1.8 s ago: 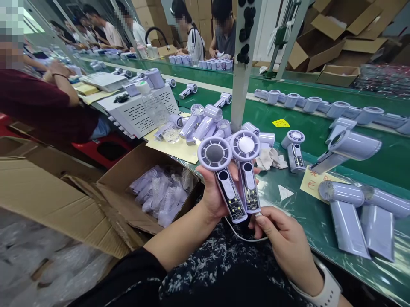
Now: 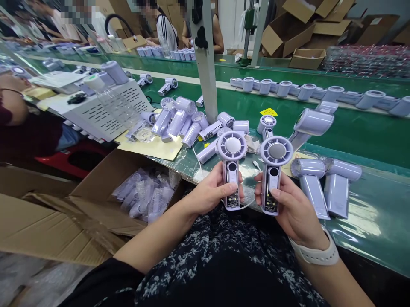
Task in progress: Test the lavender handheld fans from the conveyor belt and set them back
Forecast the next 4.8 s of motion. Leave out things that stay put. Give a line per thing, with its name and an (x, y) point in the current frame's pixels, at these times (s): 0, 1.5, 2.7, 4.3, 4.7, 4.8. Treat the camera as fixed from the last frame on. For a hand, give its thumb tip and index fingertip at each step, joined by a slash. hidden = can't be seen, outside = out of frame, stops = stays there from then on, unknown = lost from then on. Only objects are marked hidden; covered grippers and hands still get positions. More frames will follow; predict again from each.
lavender handheld fan: (231, 165) (197, 151) (238, 176) (105, 162) (187, 159) (209, 158)
lavender handheld fan: (274, 169) (276, 173) (279, 187) hidden hidden (336, 185)
left hand: (239, 185)/(237, 172) (203, 167)/(207, 154) (246, 179)/(255, 179) (181, 189)/(187, 175) unknown
right hand: (269, 184)/(261, 177) (275, 182)/(264, 180) (292, 179)/(276, 190) unknown

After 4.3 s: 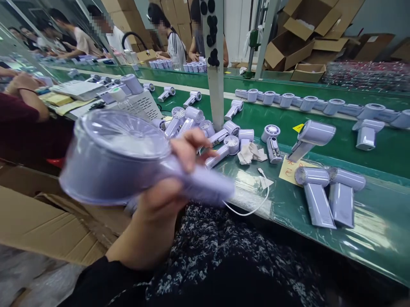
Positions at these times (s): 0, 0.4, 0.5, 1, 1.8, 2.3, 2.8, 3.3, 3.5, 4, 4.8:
lavender handheld fan: (144, 164) (207, 164) (225, 164) (391, 182) outside stops
lavender handheld fan: hidden hidden (346, 195) outside outside stops
lavender handheld fan: (272, 142) (272, 142) (272, 142) (282, 136) (243, 151) (267, 160) (224, 168) (222, 165) (222, 166) (225, 163) (191, 159)
lavender handheld fan: (368, 132) (368, 132) (368, 132) (368, 132) (388, 136) outside (236, 167) (234, 169) (235, 169) (236, 167) (216, 156)
yellow paper label: (299, 128) (299, 128) (299, 128) (299, 128) (299, 128) (299, 128) (329, 127) (313, 135) (317, 136) (329, 137) (397, 205)

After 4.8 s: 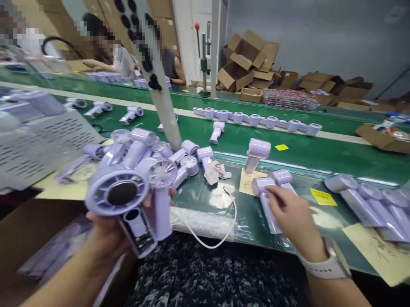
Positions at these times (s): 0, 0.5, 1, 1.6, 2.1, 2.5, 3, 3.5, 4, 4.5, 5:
lavender handheld fan: (125, 205) (143, 196) (150, 204) (155, 222) (153, 210) (139, 210) (141, 225) (164, 215) (183, 208) (192, 208) (188, 202)
lavender handheld fan: (162, 191) (154, 190) (148, 201) (173, 220) (148, 213) (144, 204) (137, 212) (206, 206) (221, 220) (217, 218) (216, 224)
white charging cable: (211, 247) (193, 283) (179, 306) outside (185, 300) (187, 304) (191, 294) (211, 248) stops
left hand: (80, 219)/(139, 201) (107, 201)/(164, 196) (117, 220)/(176, 207) (109, 224)/(176, 223) (118, 215)/(180, 199) (103, 210)/(163, 209) (94, 248)/(170, 222) unknown
right hand: (268, 193)/(262, 189) (203, 239)/(203, 245) (192, 238)/(199, 263) (216, 217)/(200, 241) (194, 240)/(182, 259) (181, 268)/(186, 287) (191, 236)/(197, 262) (199, 224)/(200, 201) (229, 229)/(226, 210) (225, 226)/(221, 209) (225, 224)/(219, 210)

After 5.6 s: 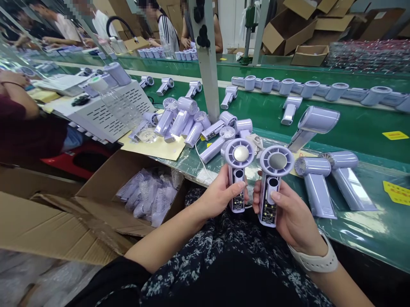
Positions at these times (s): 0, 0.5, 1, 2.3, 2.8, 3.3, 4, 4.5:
lavender handheld fan: (238, 171) (238, 175) (236, 178) (256, 180) (163, 260) (191, 162) (255, 185) outside
lavender handheld fan: (273, 179) (277, 180) (275, 187) (295, 188) (342, 197) outside (269, 195) outside
left hand: (249, 183)/(242, 176) (245, 180)/(239, 171) (238, 182)/(234, 162) (251, 204)/(251, 179) (232, 223)/(233, 226) (234, 178)/(226, 141) (255, 172)/(256, 157) (252, 173)/(247, 154)
right hand: (268, 189)/(261, 184) (278, 178)/(263, 184) (283, 187)/(265, 180) (290, 197)/(286, 175) unknown

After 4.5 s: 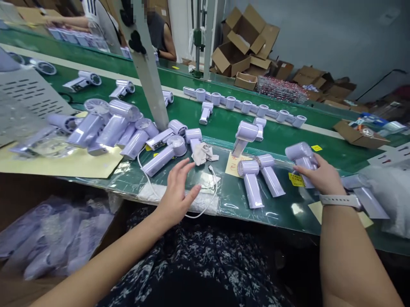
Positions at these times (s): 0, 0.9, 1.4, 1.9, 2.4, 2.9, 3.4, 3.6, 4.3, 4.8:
lavender handheld fan: (299, 160) (324, 177) (324, 177) hidden hidden hidden hidden hidden hidden hidden
lavender handheld fan: (309, 162) (330, 178) (342, 187) hidden hidden hidden hidden hidden hidden hidden
lavender handheld fan: (259, 128) (263, 125) (272, 124) (275, 99) (176, 162) (169, 155) (153, 157) (148, 158) (149, 166) (184, 171)
lavender handheld fan: (206, 112) (206, 112) (222, 102) (166, 166) (137, 167) (117, 164) (93, 173) (74, 174) (80, 187) (111, 155)
white charging cable: (195, 216) (195, 216) (195, 216) (195, 216) (187, 233) (165, 252) (162, 258) (157, 263) (168, 262) (189, 221)
left hand: (199, 183)/(194, 165) (200, 134)/(202, 132) (221, 109)/(217, 103) (154, 168)/(183, 163) (113, 161)/(158, 164) (84, 158)/(152, 168) (52, 173)/(137, 176) (29, 172)/(124, 177) (38, 181)/(128, 174) (113, 167)/(138, 170)
right hand: (293, 163)/(306, 156) (256, 145)/(258, 140) (259, 141)/(262, 137) (258, 166)/(255, 147) (201, 179)/(200, 182) (164, 208)/(171, 225) (151, 211)/(154, 224) (152, 224)/(153, 235) (169, 203)/(171, 218) (184, 195)/(190, 183)

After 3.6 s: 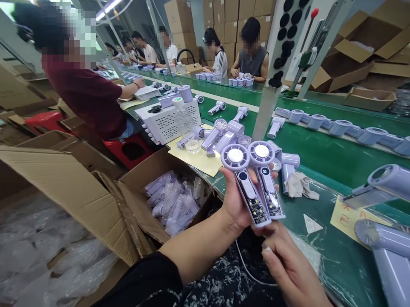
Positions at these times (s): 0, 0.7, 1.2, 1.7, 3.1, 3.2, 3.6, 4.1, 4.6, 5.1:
lavender handheld fan: (266, 175) (263, 183) (339, 215) (382, 248) (383, 253) (379, 251) (394, 258) (391, 254) outside outside
lavender handheld fan: (243, 179) (241, 189) (249, 167) (301, 205) (292, 202) (294, 205) (297, 207) (290, 206) (319, 233) (308, 220)
white charging cable: (256, 281) (268, 290) (295, 260) stops
left hand: (223, 169)/(256, 188) (223, 176)/(254, 185) (248, 176)/(253, 181) (318, 240)/(298, 214) (303, 221)/(287, 209) (307, 222)/(289, 211) (306, 223)/(291, 211) (288, 203)/(282, 201) (313, 245)/(294, 216) (311, 243)/(308, 221)
right hand: (266, 241)/(259, 250) (286, 230)/(278, 245) (310, 233)/(305, 217) (343, 248)/(329, 236) (350, 248)/(318, 235) (346, 247)/(316, 231) (344, 243)/(323, 240) (347, 241)/(328, 240) (378, 255)/(336, 237) (373, 265)/(341, 237)

